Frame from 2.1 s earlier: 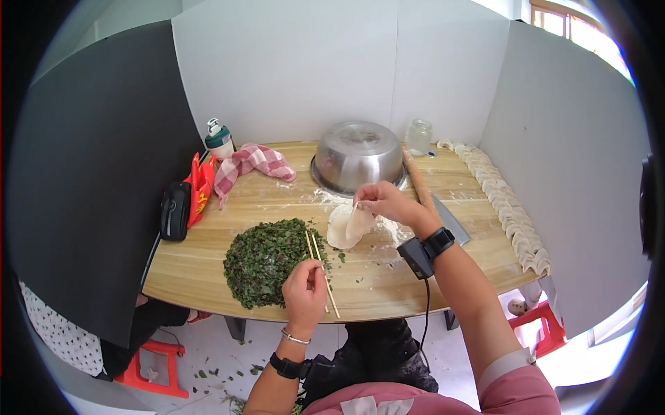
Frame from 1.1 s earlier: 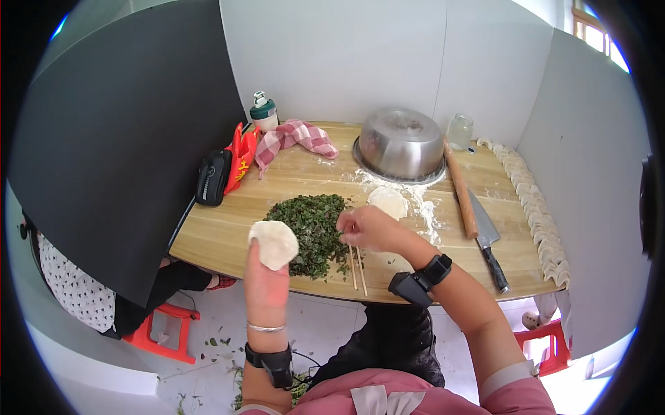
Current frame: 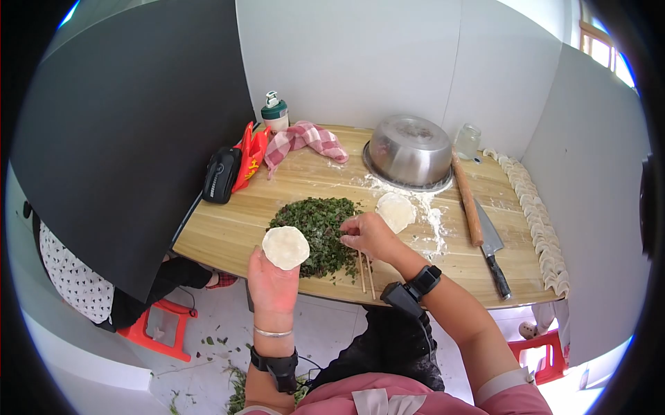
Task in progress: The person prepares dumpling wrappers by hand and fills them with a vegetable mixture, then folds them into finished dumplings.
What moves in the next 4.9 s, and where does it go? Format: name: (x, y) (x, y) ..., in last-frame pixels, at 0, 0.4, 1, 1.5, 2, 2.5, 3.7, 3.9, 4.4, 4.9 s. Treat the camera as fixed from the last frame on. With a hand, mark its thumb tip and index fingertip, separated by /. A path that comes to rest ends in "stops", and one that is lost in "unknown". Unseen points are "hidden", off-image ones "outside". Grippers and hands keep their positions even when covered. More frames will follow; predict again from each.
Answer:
round dumpling wrapper: (285, 247) (320, 253) (332, 249) (413, 208) (425, 210) (434, 215) (424, 210) (429, 209) stops
pinch of chopped green filling: (347, 231) (320, 247) (331, 249) (409, 209) (423, 211) hidden hidden hidden hidden hidden
left hand: (257, 247)/(275, 230) (297, 243)/(319, 228) (313, 237)/(333, 226) (391, 192)/(413, 190) (411, 198)/(426, 194) (433, 218)/(435, 207) (416, 202)/(416, 197) (417, 203)/(418, 198) stops
right hand: (344, 240)/(344, 232) (330, 245)/(326, 239) (345, 237)/(346, 233) (431, 222)/(432, 208) (434, 224)/(439, 218) (446, 216)/(452, 213) (443, 230)/(453, 218) (442, 232)/(449, 217) (442, 233)/(450, 220) (437, 228)/(447, 226)

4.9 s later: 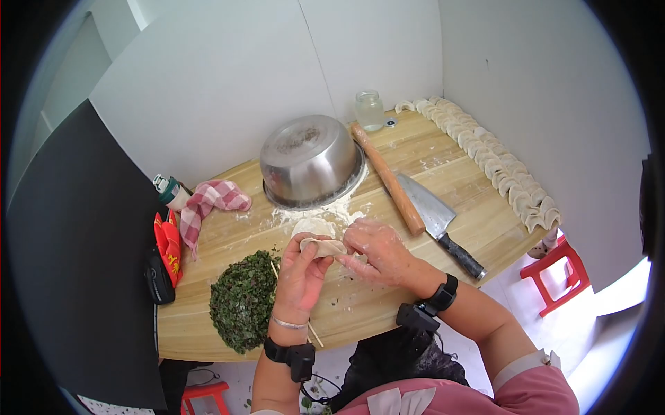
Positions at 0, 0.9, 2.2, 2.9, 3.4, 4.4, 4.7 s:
round dumpling wrapper: (325, 247) (325, 253) (330, 257) (328, 256) (333, 255) (343, 264) (344, 265)
left hand: (311, 244)/(311, 236) (319, 252)/(318, 245) (335, 259)/(337, 252) (333, 254)/(336, 247) (333, 253)/(335, 246) (344, 260)/(348, 250) (342, 258)/(347, 248)

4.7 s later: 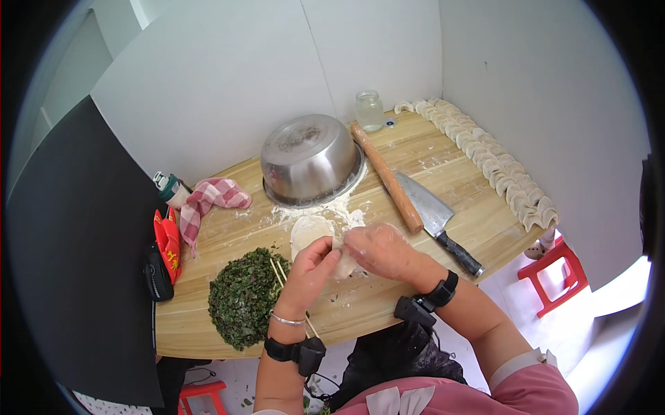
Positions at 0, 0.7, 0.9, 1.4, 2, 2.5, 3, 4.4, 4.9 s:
round dumpling wrapper: (344, 260) (349, 268) (348, 268) (348, 268) (344, 265) (340, 259) (336, 255) (330, 248) (325, 238)
left hand: (342, 253)/(346, 244) (348, 260)/(353, 251) (348, 260)/(351, 252) (347, 258)/(351, 252) (342, 252)/(345, 246) (338, 249)/(345, 247) (336, 249)/(339, 244) (329, 246)/(335, 244) (329, 245)/(325, 228)

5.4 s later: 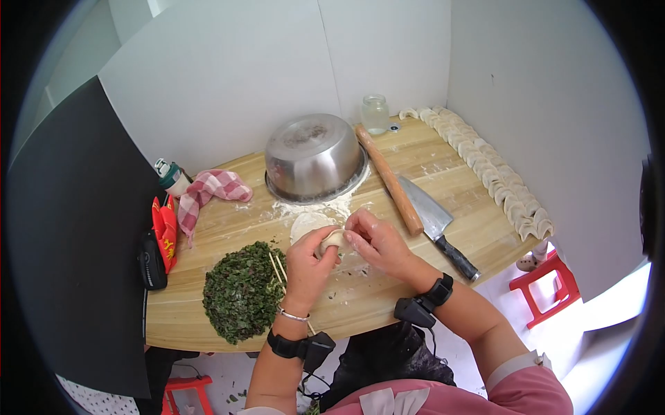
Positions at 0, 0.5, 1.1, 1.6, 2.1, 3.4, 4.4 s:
round dumpling wrapper: (334, 240) (334, 245) (317, 245) (329, 256) (345, 274) (335, 245) (337, 234)
left hand: (332, 246)/(334, 229) (343, 251)/(337, 229) (331, 243)/(333, 227) (335, 242)/(344, 241) (351, 265)/(361, 261) (333, 237)/(342, 233) (336, 244)/(326, 233)
right hand: (348, 236)/(353, 232) (351, 236)/(354, 231) (347, 235)/(351, 238) (357, 221)/(363, 233) (348, 250)/(361, 253) (350, 238)/(357, 241) (348, 242)/(352, 224)

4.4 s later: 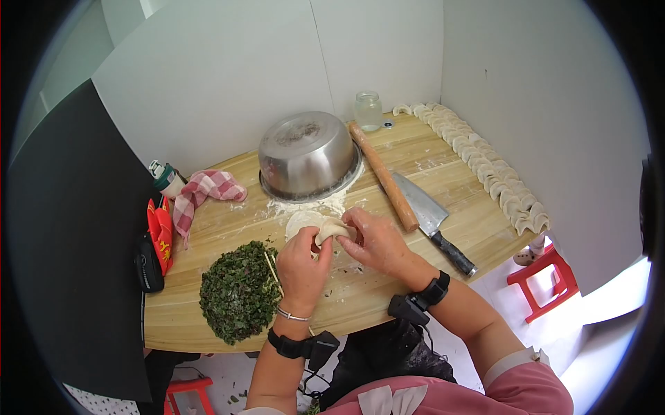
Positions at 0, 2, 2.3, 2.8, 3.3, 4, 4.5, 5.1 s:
round dumpling wrapper: (332, 231) (404, 111) stops
round dumpling wrapper: (304, 222) (304, 222) (304, 222) (304, 222) (304, 222) (298, 237) stops

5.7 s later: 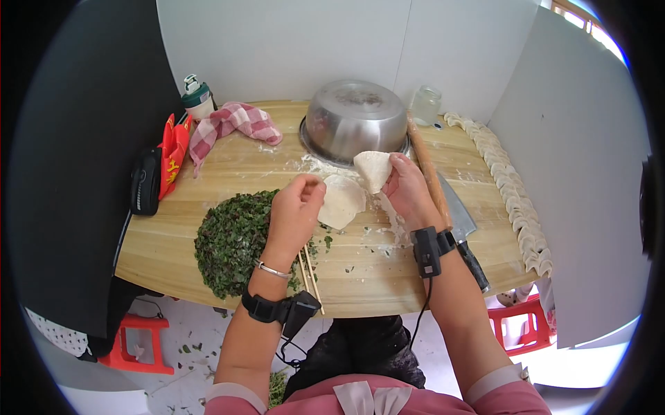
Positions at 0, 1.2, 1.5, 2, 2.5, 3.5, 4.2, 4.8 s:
round dumpling wrapper: (373, 168) (211, 191) (194, 256) (200, 281) (271, 246) (325, 220) (354, 188) (362, 186)
pinch of chopped green filling: hidden hidden hidden (280, 245) (269, 236) (325, 224) (358, 188) (367, 187)
left hand: (320, 188)/(320, 183) (191, 189)/(206, 174) (169, 260)/(183, 240) (175, 289)/(187, 270) (234, 243)/(261, 223) (306, 208)/(329, 197) (333, 170)/(367, 167) (349, 175)/(374, 168)
right hand: (392, 155)/(384, 156) (321, 208)/(325, 204) (273, 283)/(287, 253) (278, 251)/(280, 241) (266, 247)/(265, 230) (346, 204)/(345, 204) (382, 210)/(385, 199) (386, 202)/(393, 197)

